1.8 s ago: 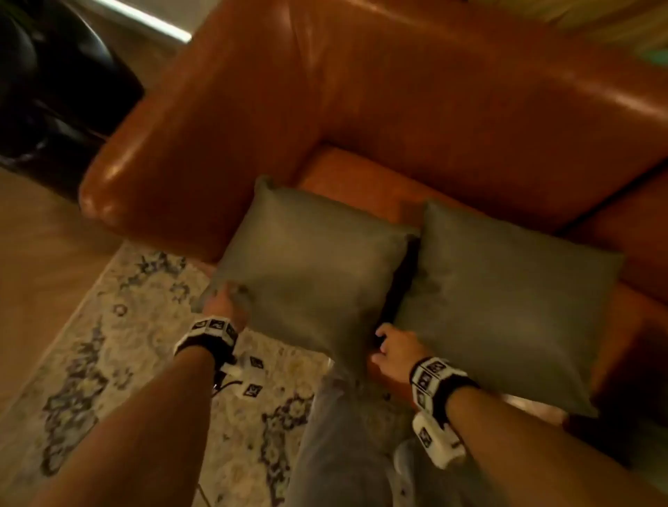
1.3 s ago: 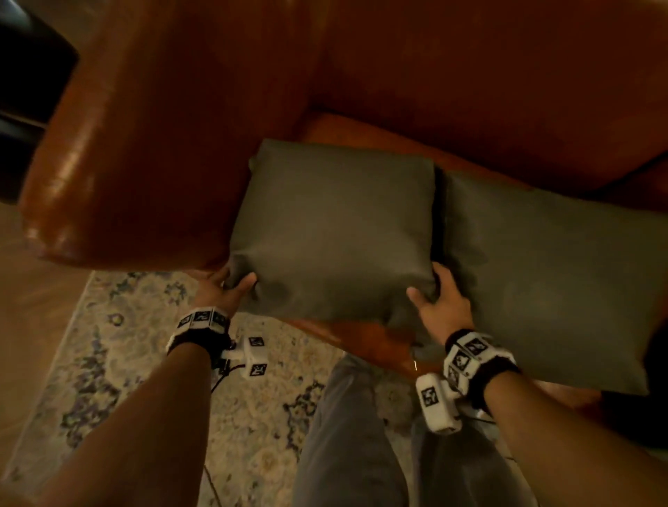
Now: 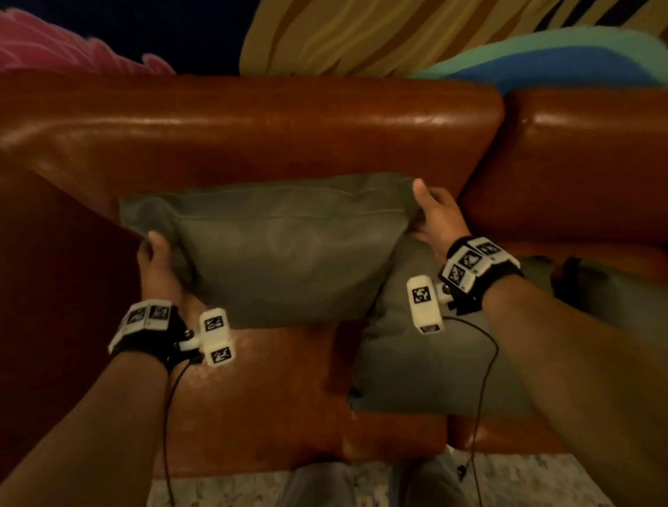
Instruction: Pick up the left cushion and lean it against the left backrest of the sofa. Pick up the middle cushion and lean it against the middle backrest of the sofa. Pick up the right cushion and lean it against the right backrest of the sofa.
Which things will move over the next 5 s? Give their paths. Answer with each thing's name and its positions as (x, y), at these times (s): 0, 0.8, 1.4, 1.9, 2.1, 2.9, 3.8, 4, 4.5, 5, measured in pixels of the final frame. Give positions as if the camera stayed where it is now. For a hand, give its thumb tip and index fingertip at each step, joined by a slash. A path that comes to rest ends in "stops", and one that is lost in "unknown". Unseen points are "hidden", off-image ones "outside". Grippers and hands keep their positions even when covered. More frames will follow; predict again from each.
grey-green square cushion: (282, 249) (335, 297) stops
grey-green square cushion: (454, 340) (501, 336) (540, 280) (494, 245) (489, 246) stops
grey-green square cushion: (624, 308) (624, 308) (624, 308) (624, 308) (624, 308) (624, 308) outside outside outside outside
left hand: (150, 225)/(154, 233) (463, 335)/(427, 334) (492, 298)/(435, 273) (442, 244)/(403, 240) (436, 238)/(397, 233) (604, 337)/(595, 337) outside outside/(641, 288) (614, 359)/(572, 366) outside/(643, 283)
right hand: (410, 174)/(411, 190) (567, 322)/(572, 319) (648, 288)/(626, 259) (585, 238)/(586, 231) (584, 236)/(585, 233) outside outside outside outside outside

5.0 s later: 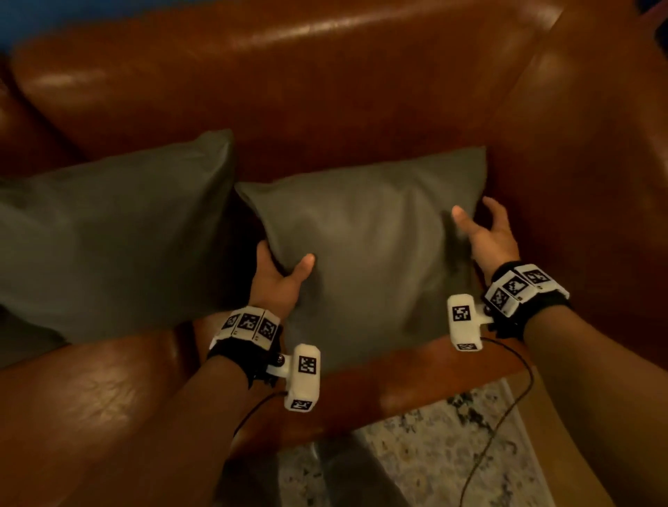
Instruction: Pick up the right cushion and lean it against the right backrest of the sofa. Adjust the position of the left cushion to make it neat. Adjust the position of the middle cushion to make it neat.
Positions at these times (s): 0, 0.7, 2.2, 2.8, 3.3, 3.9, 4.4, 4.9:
grey-green square cushion: (21, 339) (21, 339) outside outside outside stops
grey-green square cushion: (117, 243) (117, 243) (117, 243) (117, 243) (117, 243) (133, 249) (109, 244) (122, 240)
grey-green square cushion: (374, 251) (341, 179) hidden hidden hidden (347, 180) stops
left hand: (312, 254)/(282, 238) (269, 197)/(250, 188) outside outside outside outside outside outside
right hand: (454, 207)/(482, 196) (394, 172)/(432, 147) outside outside outside (130, 196)/(212, 193) (82, 214)/(180, 185) (95, 196)/(182, 173)

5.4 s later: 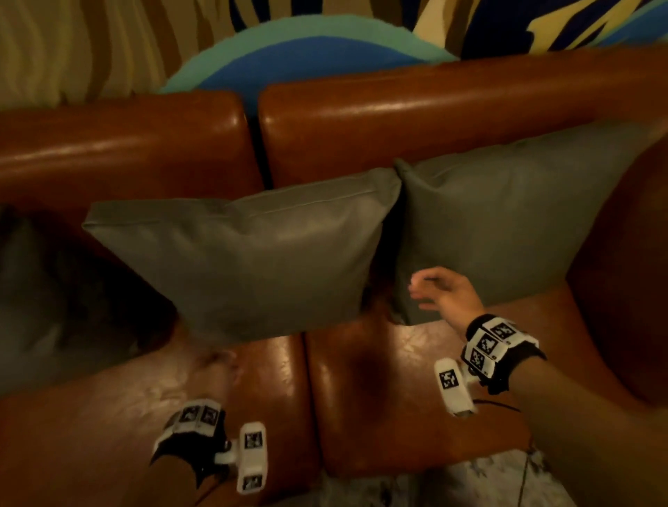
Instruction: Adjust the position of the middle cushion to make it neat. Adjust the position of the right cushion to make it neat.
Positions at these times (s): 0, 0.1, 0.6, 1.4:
grey-green square cushion: (499, 220) (499, 220) (500, 218) (537, 199)
left hand: (231, 357)/(238, 349) (285, 363)/(294, 360) (458, 226)/(420, 228) (503, 218)/(449, 216)
right hand: (412, 286)/(413, 283) (452, 291)/(454, 288) (592, 202)/(603, 191) (642, 195)/(638, 182)

